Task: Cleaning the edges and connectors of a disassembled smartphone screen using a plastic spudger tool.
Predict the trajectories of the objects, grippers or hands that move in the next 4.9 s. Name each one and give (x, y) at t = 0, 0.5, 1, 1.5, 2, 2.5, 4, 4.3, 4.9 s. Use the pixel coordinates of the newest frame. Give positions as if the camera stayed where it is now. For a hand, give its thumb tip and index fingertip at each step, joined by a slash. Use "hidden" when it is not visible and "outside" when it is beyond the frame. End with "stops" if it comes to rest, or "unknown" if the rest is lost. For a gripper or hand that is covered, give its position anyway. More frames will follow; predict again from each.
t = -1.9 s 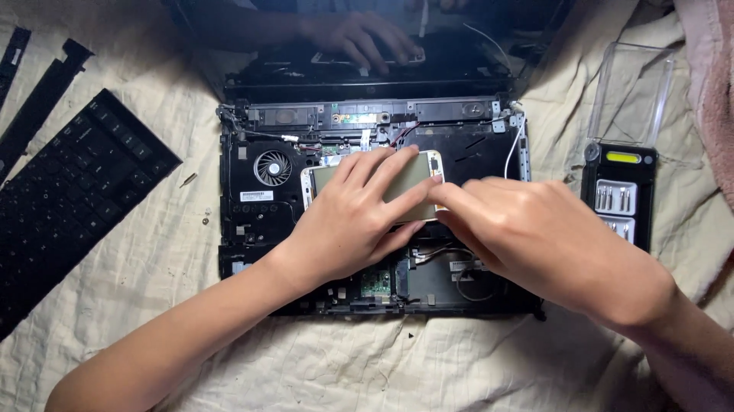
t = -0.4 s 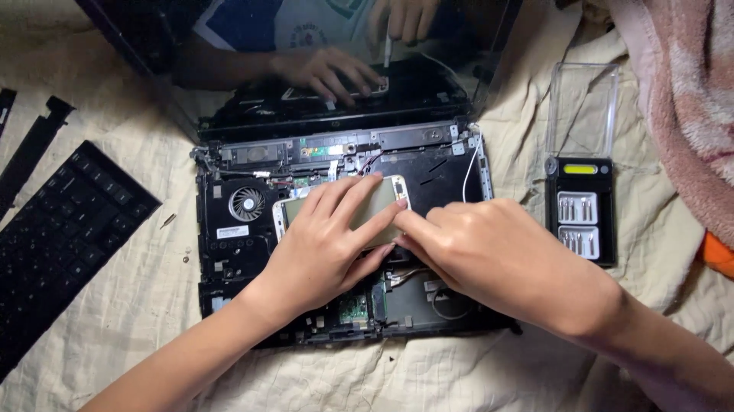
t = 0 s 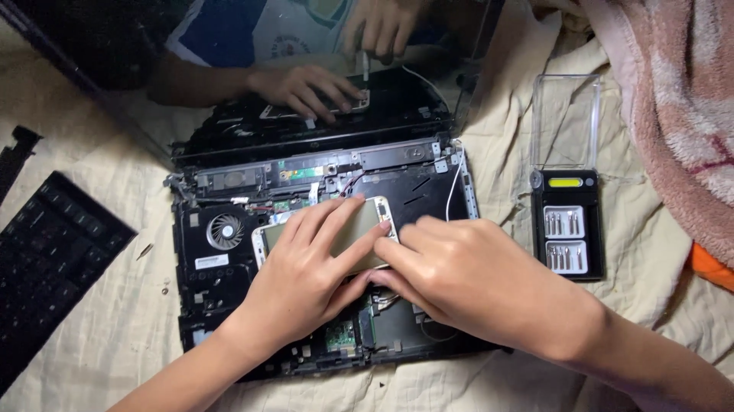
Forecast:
white disassembled smartphone: (326, 244) (329, 239) (326, 243) (327, 246) (330, 244) (330, 246) (355, 247) (385, 234) (375, 264)
white pen-shaped spudger tool: hidden hidden hidden (410, 257) (476, 152) (477, 129) (498, 124) (502, 134) (505, 158)
left hand: (378, 267)/(383, 226) (378, 265)/(387, 221) (378, 266)/(380, 226) (377, 267)/(375, 236) (379, 264)/(387, 226) (382, 274)/(381, 224) (391, 258)/(439, 249) (384, 250)/(421, 261) (364, 265)/(415, 260)
right hand: (381, 270)/(399, 259) (418, 258)/(389, 246) (403, 265)/(378, 238) (409, 265)/(378, 245) (455, 156)/(452, 143) (460, 131)/(454, 111) (477, 126)/(474, 106) (484, 138)/(478, 126) (468, 154)/(473, 154)

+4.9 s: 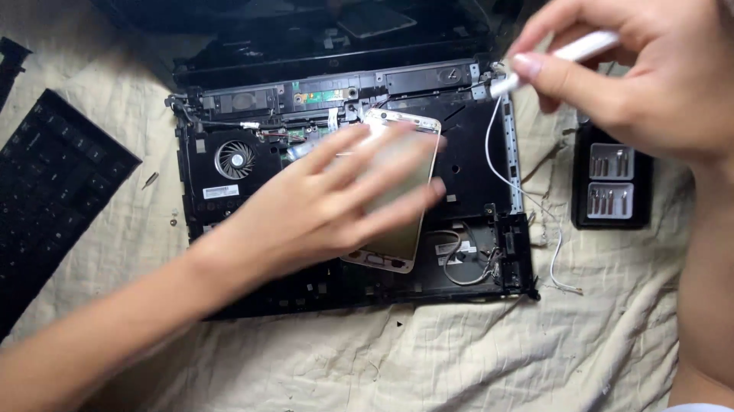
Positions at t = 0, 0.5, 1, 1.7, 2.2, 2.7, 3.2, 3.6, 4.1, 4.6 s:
white disassembled smartphone: (392, 190) (385, 179) stops
white pen-shaped spudger tool: (555, 62) (481, 88) (469, 94) (468, 91) (466, 100) hidden hidden hidden hidden hidden
left hand: (380, 192)/(437, 185) (393, 259)/(397, 167) (396, 266)/(397, 167) (398, 274)/(379, 149) (396, 269)/(387, 157) stops
right hand: (510, 59)/(515, 59) (431, 94)/(471, 95) (426, 94)/(459, 97) (427, 85)/(461, 95) (433, 76)/(476, 104) (429, 92)/(452, 96) (419, 78)/(449, 91) (427, 91)/(408, 64) (427, 96)/(436, 84) (440, 112)/(428, 84)

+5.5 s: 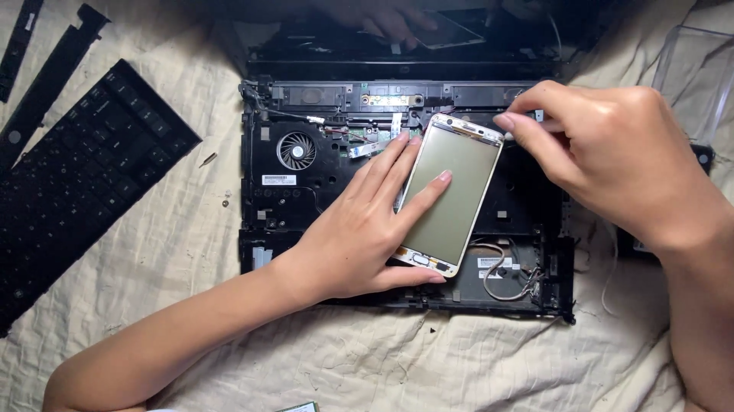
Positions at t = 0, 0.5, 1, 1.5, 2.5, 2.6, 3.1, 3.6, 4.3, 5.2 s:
white pen-shaped spudger tool: (537, 128) (538, 120) (538, 123) (553, 113) (577, 77) (576, 80) (471, 90) (465, 90) (467, 86) hidden
right hand: (513, 121)/(521, 116) (531, 130)/(512, 100) (531, 133)/(510, 105) (536, 117)/(530, 105) (554, 79)/(552, 63) (547, 73)/(552, 62) (433, 75)/(473, 81) (433, 87)/(470, 85) (430, 87)/(465, 87) (425, 82)/(475, 94)

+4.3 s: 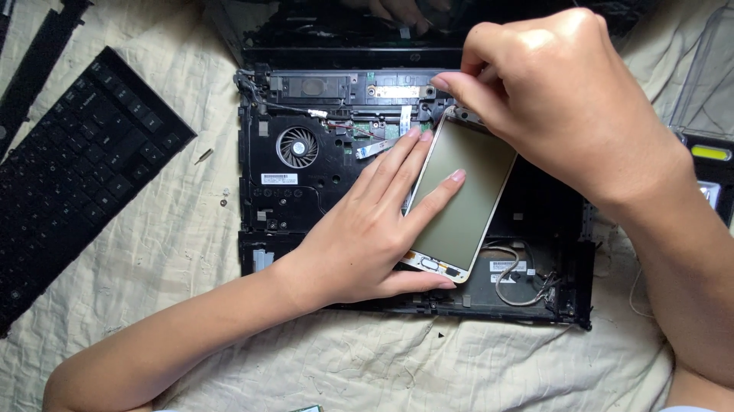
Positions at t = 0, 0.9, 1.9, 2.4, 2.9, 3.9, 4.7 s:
right hand: (442, 81)/(481, 81) (437, 75)/(492, 89) (444, 78)/(463, 71) (450, 86)/(425, 47) (454, 102)/(442, 69) (459, 92)/(455, 75) (472, 101)/(445, 58)

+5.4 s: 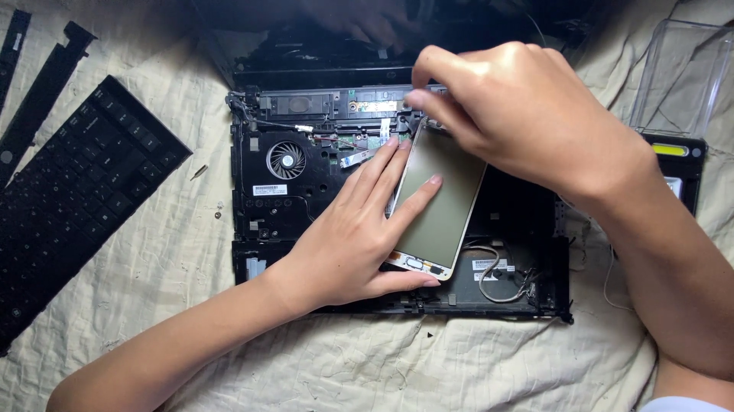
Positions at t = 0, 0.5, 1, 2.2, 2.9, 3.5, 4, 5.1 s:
white pen-shaped spudger tool: hidden hidden (464, 94) (461, 94) (454, 99) (445, 104) (438, 108) (531, 63)
right hand: (414, 100)/(436, 91) (433, 101)/(431, 85) (438, 103)/(433, 81) (435, 103)/(431, 80) (444, 104)/(430, 82) (466, 16)/(463, 86) (442, 116)/(446, 116) (530, 81)/(532, 77)

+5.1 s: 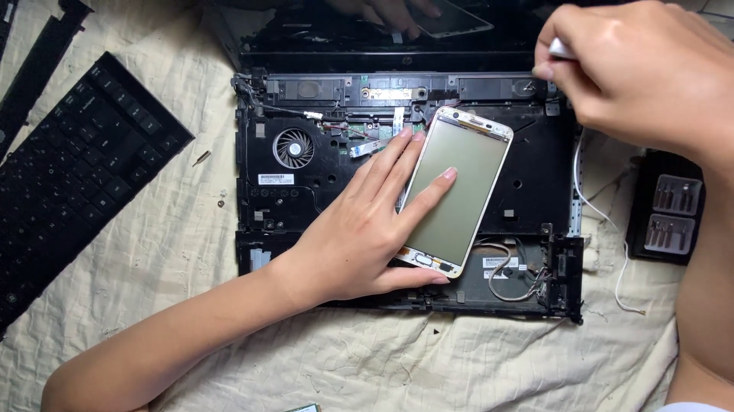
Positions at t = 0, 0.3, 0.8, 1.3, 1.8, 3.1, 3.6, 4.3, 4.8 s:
white pen-shaped spudger tool: (556, 51) (542, 63) (568, 34) (586, 173) (513, 265) (573, 164) (582, 152) (579, 107) (576, 109)
left hand: (450, 280)/(455, 172) (452, 280)/(455, 172) (452, 286)/(458, 159) (417, 301)/(483, 135) (428, 298)/(478, 139) (435, 289)/(472, 125) (436, 290)/(469, 126) (436, 287)/(472, 128) (434, 283)/(472, 126)
right hand: (555, 71)/(556, 67) (541, 79)/(541, 80) (546, 48)/(561, 52) (543, 171)/(550, 157) (483, 271)/(493, 260) (557, 146)/(558, 155) (564, 133)/(571, 141) (545, 99)/(554, 109) (546, 106)/(555, 112)

